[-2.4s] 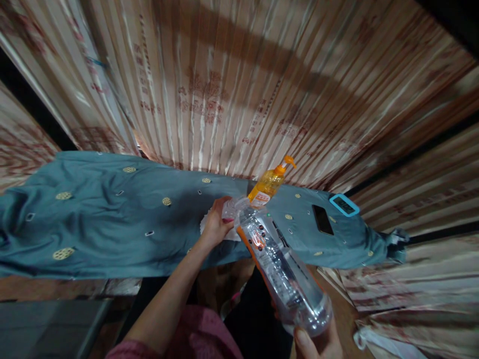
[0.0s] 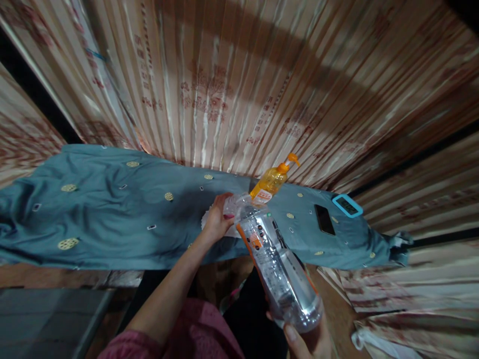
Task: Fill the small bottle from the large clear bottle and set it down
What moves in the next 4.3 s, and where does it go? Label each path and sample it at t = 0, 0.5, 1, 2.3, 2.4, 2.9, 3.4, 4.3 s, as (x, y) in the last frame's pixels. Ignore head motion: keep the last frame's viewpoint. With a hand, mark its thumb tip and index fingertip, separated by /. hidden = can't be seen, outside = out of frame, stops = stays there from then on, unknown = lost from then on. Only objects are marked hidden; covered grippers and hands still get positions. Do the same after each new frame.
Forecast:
right hand: (288, 312)/(301, 280) (288, 306)/(296, 283) (289, 308)/(299, 280) (290, 310)/(303, 289) (288, 310)/(301, 291) (284, 312)/(295, 286) (286, 313)/(293, 285) (297, 317)/(296, 291)

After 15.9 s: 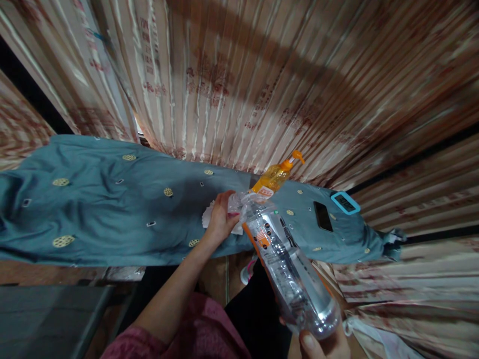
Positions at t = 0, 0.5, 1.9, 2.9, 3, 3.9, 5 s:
right hand: (302, 320)/(311, 284) (302, 316)/(307, 284) (301, 319)/(307, 283) (300, 318)/(308, 282) (301, 318)/(308, 283) (299, 317)/(321, 281) (298, 317)/(319, 280)

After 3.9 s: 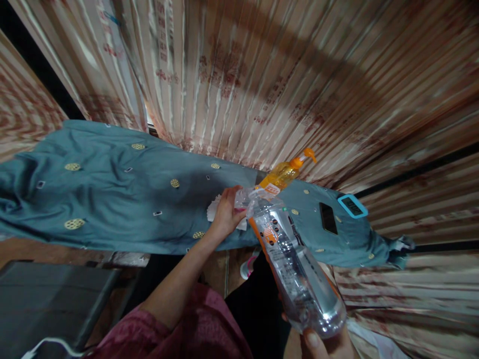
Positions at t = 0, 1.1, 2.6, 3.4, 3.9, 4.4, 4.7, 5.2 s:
right hand: (301, 315)/(325, 282) (301, 315)/(323, 281) (298, 316)/(310, 283) (299, 316)/(312, 283) (296, 316)/(314, 285) (295, 319)/(325, 281) (294, 318)/(316, 286) (296, 317)/(315, 285)

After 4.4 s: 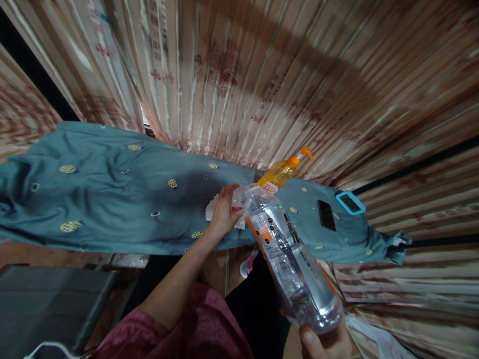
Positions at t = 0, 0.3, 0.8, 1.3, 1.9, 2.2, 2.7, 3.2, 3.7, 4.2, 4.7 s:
large clear bottle with orange label: (293, 260) (291, 261) (291, 260) (289, 259) (289, 259) (289, 259) (287, 260) (282, 253) stops
left hand: (246, 206)/(239, 188) (244, 206)/(239, 188) (243, 206)/(239, 188) (243, 205)/(239, 188) (248, 206)/(239, 187) (251, 208)/(236, 181) stops
right hand: (294, 316)/(323, 278) (293, 315)/(314, 283) (294, 314)/(314, 282) (305, 320)/(311, 278) (303, 314)/(310, 276) (298, 314)/(310, 276) (296, 313)/(309, 275) (294, 306)/(306, 271) (291, 307)/(306, 271) (293, 307)/(307, 271) (295, 304)/(305, 270)

